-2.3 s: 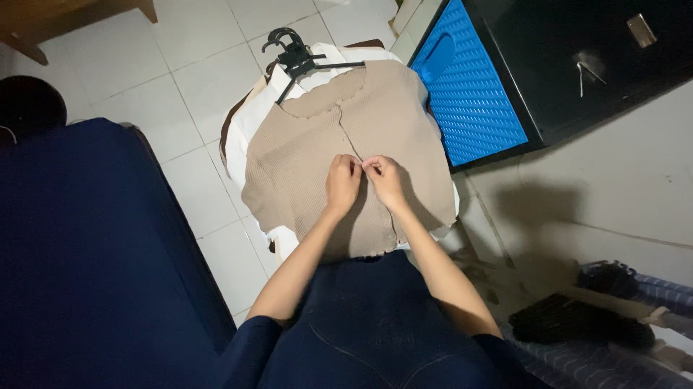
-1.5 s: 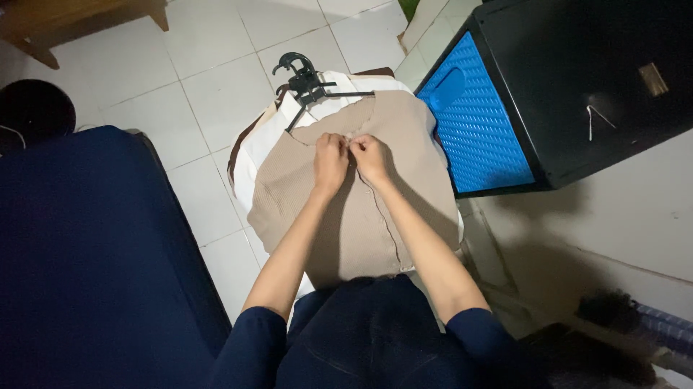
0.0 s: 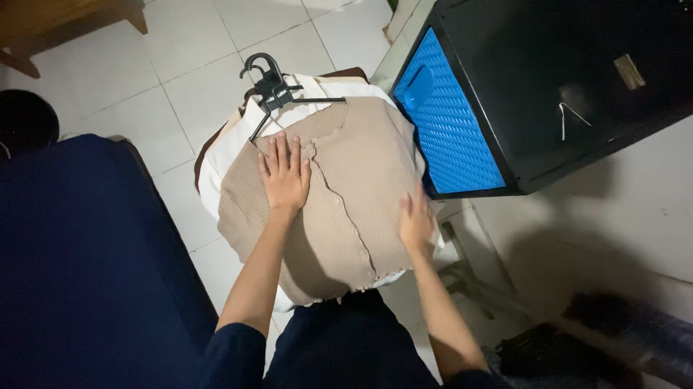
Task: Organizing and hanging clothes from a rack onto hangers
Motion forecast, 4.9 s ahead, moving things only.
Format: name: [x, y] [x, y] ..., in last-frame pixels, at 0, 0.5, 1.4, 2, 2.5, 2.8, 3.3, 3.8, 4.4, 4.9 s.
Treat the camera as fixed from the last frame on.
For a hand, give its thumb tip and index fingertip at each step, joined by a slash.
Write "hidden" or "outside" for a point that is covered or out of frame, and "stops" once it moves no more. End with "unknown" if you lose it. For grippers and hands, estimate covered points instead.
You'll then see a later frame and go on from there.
black plastic hanger: [277, 100] [277, 100] [277, 100] [277, 100] [277, 100] [277, 100] [277, 100] [277, 100] [271, 107] [256, 117]
left hand: [309, 161]/[298, 137] [349, 249]/[348, 223] [244, 217]/[242, 216] [207, 235]/[204, 237] [238, 190]/[239, 185] [237, 190]/[241, 185] [239, 187]/[242, 187] [244, 179]/[238, 163] [247, 154]/[244, 156] [238, 164]/[236, 166]
right hand: [406, 196]/[418, 181] [435, 331]/[437, 333] [274, 216]/[268, 196] [326, 312]/[323, 310] [255, 191]/[258, 165] [237, 228]/[233, 199] [342, 301]/[333, 282] [292, 215]/[294, 191] [370, 282]/[377, 272] [326, 177]/[327, 156]

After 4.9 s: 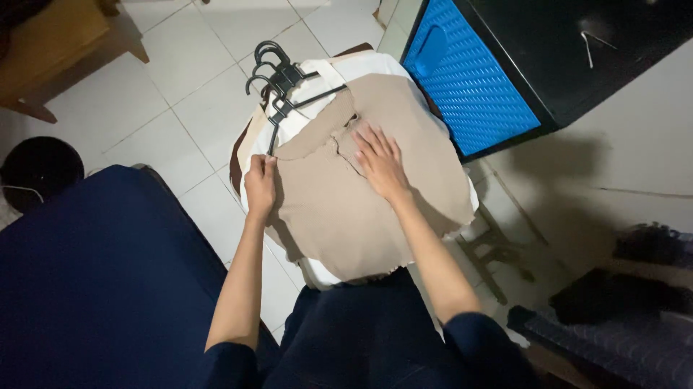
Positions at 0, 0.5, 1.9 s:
beige ribbed cardigan: [360, 186] [360, 178] [360, 212]
black plastic hanger: [281, 110] [282, 111] [324, 126]
left hand: [272, 158]/[269, 161] [272, 161]/[269, 164] [281, 180]/[273, 179]
right hand: [359, 154]/[356, 134] [458, 219]/[472, 211] [506, 186]/[530, 165]

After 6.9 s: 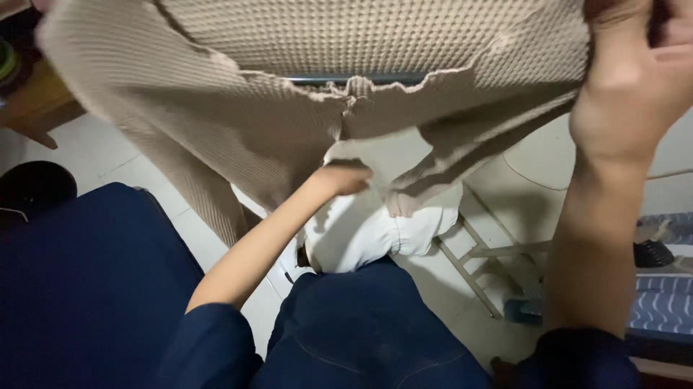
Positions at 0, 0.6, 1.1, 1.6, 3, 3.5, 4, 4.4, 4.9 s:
beige ribbed cardigan: hidden [352, 160] [310, 135] [307, 146] [276, 113] [304, 150] [291, 139] [309, 130] [282, 115]
black plastic hanger: hidden [303, 41] [184, 14] [220, 24] hidden [214, 32] [154, 27] [279, 13] [340, 10]
left hand: [365, 183]/[362, 184] [263, 76]/[258, 86] [82, 52]/[99, 68] [166, 50]/[168, 67] [24, 60]/[52, 85] [169, 58]/[166, 76] [114, 57]/[119, 79] [145, 31]/[145, 65] outside/[63, 40]

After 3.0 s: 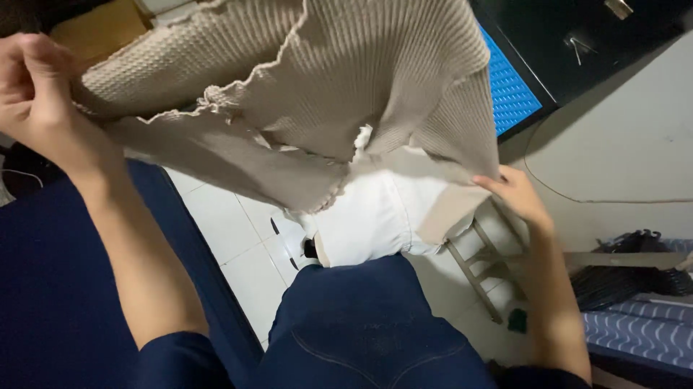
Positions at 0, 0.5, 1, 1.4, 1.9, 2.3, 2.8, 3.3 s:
beige ribbed cardigan: [298, 108] [325, 151] [310, 135] [333, 134] [306, 116] [323, 129] [314, 93] [323, 104]
black plastic hanger: hidden [239, 18] [175, 9] [313, 4] [382, 7] [446, 10] [379, 38] [315, 65]
left hand: [36, 39]/[66, 66] [190, 45]/[186, 63] [131, 43]/[135, 65] [167, 18]/[165, 54] outside/[77, 22] outside/[179, 28] outside/[60, 28] outside/[138, 53]
right hand: [473, 182]/[472, 179] [474, 162]/[476, 125] [458, 170]/[470, 170] [430, 128]/[448, 101] [494, 117]/[500, 123] [420, 111]/[415, 78] [415, 128]/[418, 127] [359, 139]/[350, 114]

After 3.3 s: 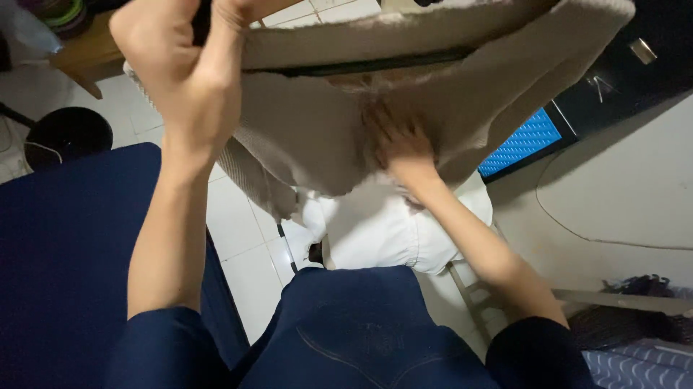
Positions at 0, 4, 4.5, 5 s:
beige ribbed cardigan: [352, 108] [463, 116] [448, 103] [442, 110]
black plastic hanger: [357, 67] hidden hidden [472, 56]
left hand: outside/[202, 37] [187, 121]/[182, 119] [347, 129]/[363, 104] [382, 193]/[409, 193]

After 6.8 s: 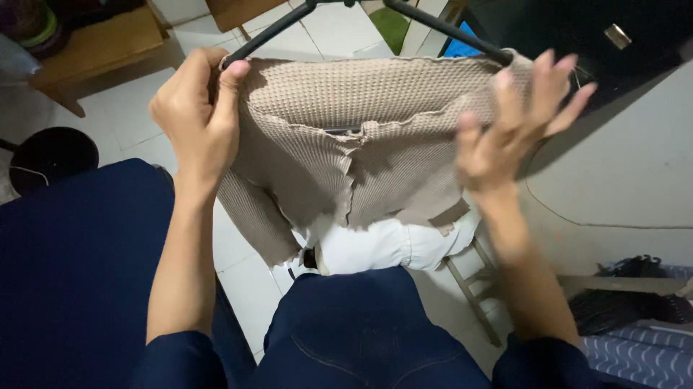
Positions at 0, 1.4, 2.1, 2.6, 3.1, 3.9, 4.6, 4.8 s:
beige ribbed cardigan: [357, 149] [319, 128] [306, 128] [345, 152] [323, 141] [326, 131] [415, 199] [448, 213]
black plastic hanger: [346, 3] [272, 2] [72, 24] [313, 48] [253, 30] [266, 31] [418, 117] [463, 135]
left hand: [240, 61]/[231, 74] [166, 68]/[170, 81] [80, 64]/[94, 85] [235, 83]/[231, 91] [194, 84]/[195, 93] [198, 88]/[194, 97] [344, 112]/[338, 114] [393, 123]/[385, 123]
right hand: [465, 117]/[501, 70] [505, 71]/[516, 31] [478, 177]/[478, 168] [461, 159]/[480, 107] [439, 190]/[448, 184] [422, 150]/[427, 153] [552, 249]/[543, 232] [584, 291]/[581, 280]

